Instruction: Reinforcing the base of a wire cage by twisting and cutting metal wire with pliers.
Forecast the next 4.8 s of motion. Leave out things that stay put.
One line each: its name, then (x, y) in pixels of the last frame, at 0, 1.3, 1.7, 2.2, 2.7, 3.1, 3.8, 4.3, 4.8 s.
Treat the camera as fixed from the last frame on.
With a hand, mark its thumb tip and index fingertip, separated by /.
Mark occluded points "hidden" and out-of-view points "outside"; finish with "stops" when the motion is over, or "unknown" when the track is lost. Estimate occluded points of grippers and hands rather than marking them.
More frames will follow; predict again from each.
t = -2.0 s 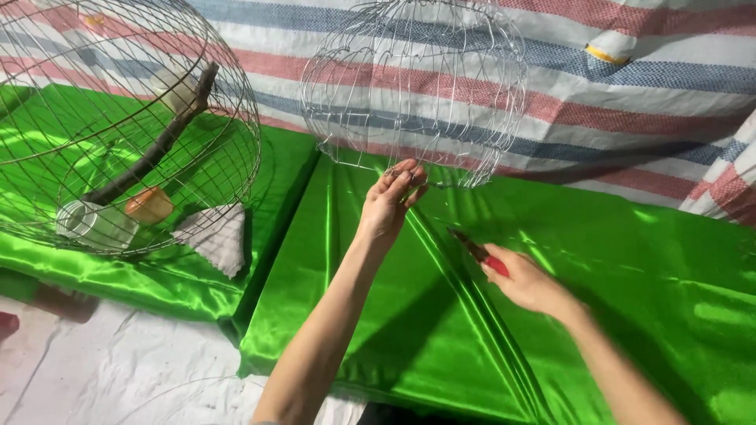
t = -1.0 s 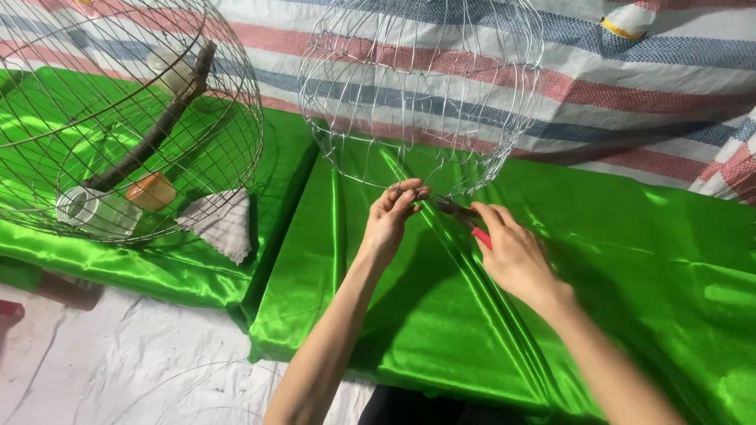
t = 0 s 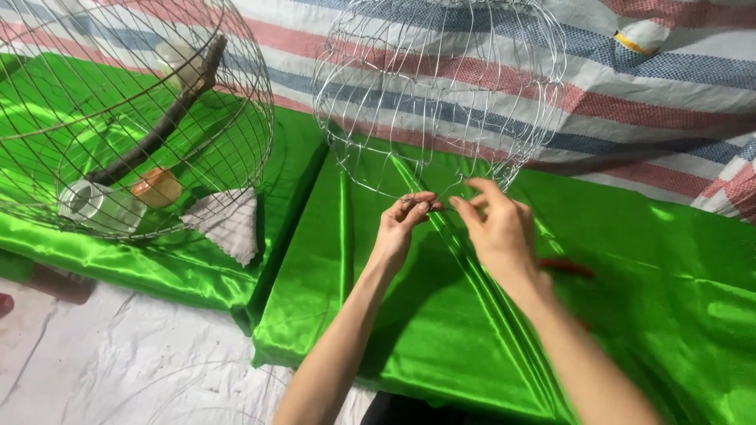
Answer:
left hand: (426, 205)/(431, 195) (419, 195)/(429, 185) (417, 193)/(429, 187) stops
right hand: (458, 203)/(465, 190) (464, 181)/(470, 163) (460, 177)/(467, 165) (468, 178)/(466, 161) (473, 178)/(469, 160) (473, 177)/(467, 161) (470, 171)/(463, 162) (474, 169)/(468, 156) (500, 224)/(491, 213)

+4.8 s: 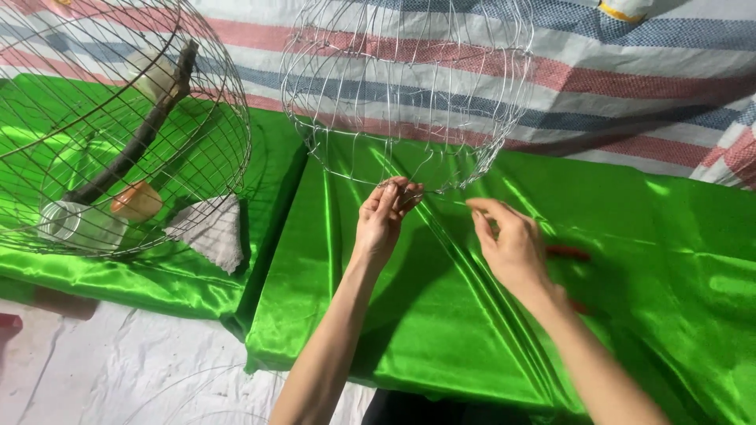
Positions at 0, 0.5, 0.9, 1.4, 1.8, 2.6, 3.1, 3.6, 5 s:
right hand: (476, 215)/(467, 204) (530, 274)/(535, 237) (532, 292)/(531, 240) (429, 207)/(422, 194) (420, 197)/(416, 188) (417, 198)/(413, 190) (417, 196)/(410, 189) (415, 198)/(408, 191) (508, 167)/(497, 152)

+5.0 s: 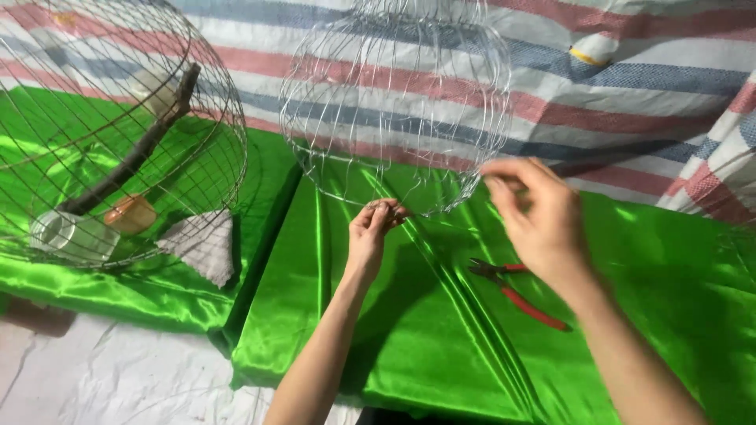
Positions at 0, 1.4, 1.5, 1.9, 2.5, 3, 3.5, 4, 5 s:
silver wire cage frame: (396, 106) (388, 118) (387, 119) (386, 117) (383, 115) (390, 116) (393, 111) (406, 118) (388, 128)
left hand: (383, 205)/(394, 201) (382, 218)/(390, 215) (382, 218)/(390, 216) (381, 219)/(388, 217) (379, 221)/(386, 218) (379, 220)/(388, 217) (374, 217)/(381, 214) (376, 218)/(381, 216) (368, 241)/(372, 235)
right hand: (493, 183)/(483, 169) (436, 146)/(466, 107) (435, 146)/(466, 106) (437, 100)/(465, 82) (438, 94)/(452, 83) (482, 95)/(495, 72) (534, 235)/(533, 226) (534, 242)/(534, 236) (534, 232)/(532, 224)

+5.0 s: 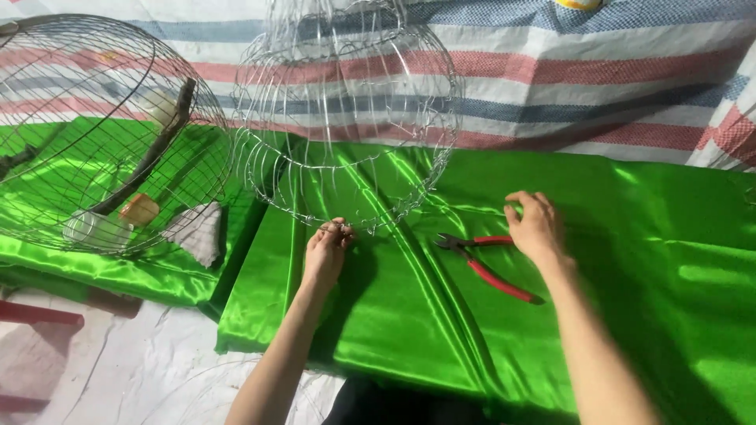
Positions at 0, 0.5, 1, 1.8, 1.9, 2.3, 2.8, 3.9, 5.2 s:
silver wire cage frame: (346, 116) (341, 120) (344, 123) (351, 115) (348, 118) (338, 116) (332, 111) (342, 107) (333, 104)
left hand: (335, 223)/(340, 218) (333, 226)/(340, 224) (333, 225)/(341, 223) (334, 222)/(343, 220) (333, 218)/(343, 217) (333, 214)/(343, 211) (329, 203)/(340, 200) (334, 201)/(346, 200) (332, 201)/(347, 201)
right hand: (508, 210)/(507, 202) (420, 190)/(418, 182) (424, 194)/(414, 184) (420, 215)/(421, 196) (413, 224)/(410, 210) (397, 238)/(388, 234) (368, 218)/(378, 211) (373, 209)/(383, 208) (373, 212)/(381, 201)

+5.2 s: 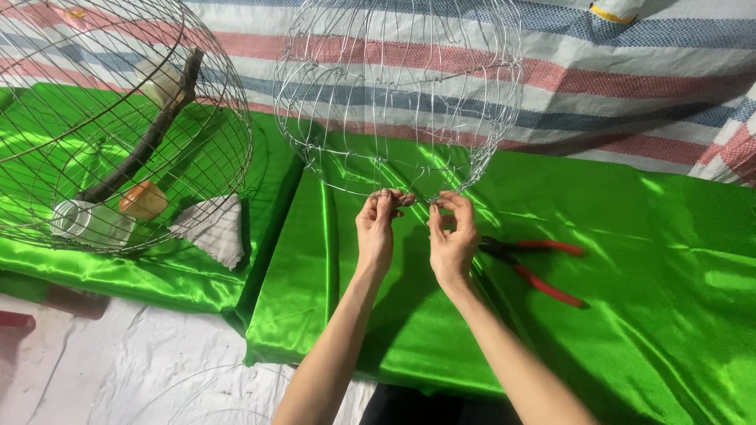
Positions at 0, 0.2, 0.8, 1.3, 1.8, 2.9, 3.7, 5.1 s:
right hand: (433, 206)/(443, 194) (423, 209)/(438, 200) (416, 206)/(440, 199) (428, 175)/(444, 163) (436, 175)/(438, 165) (424, 204)/(420, 202) (425, 201)/(420, 200) (423, 204)/(422, 208)

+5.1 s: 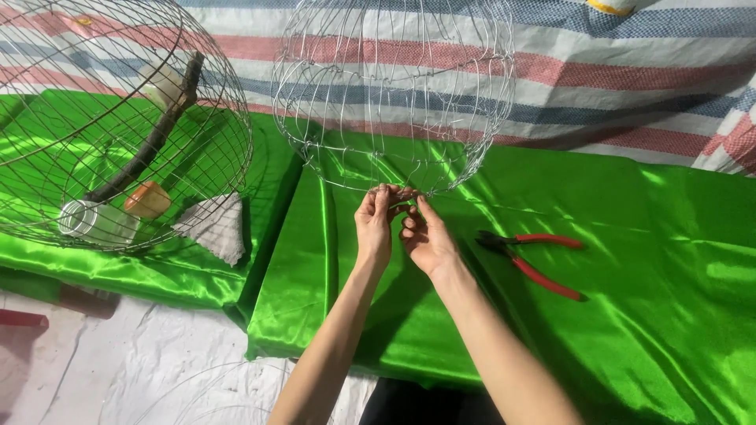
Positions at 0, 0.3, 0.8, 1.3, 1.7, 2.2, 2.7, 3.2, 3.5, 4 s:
left hand: (384, 187)/(396, 188) (382, 189)/(397, 193) (398, 192)/(400, 192) (399, 193)/(399, 191) (390, 191)/(398, 193) stops
right hand: (419, 199)/(419, 204) (418, 197)/(419, 201) (419, 195)/(419, 198) (416, 198)/(415, 199) (413, 199)/(412, 196) (412, 198)/(409, 194) (414, 203)/(411, 199) (405, 209)/(414, 177) (403, 203)/(413, 173) (427, 218)/(423, 187)

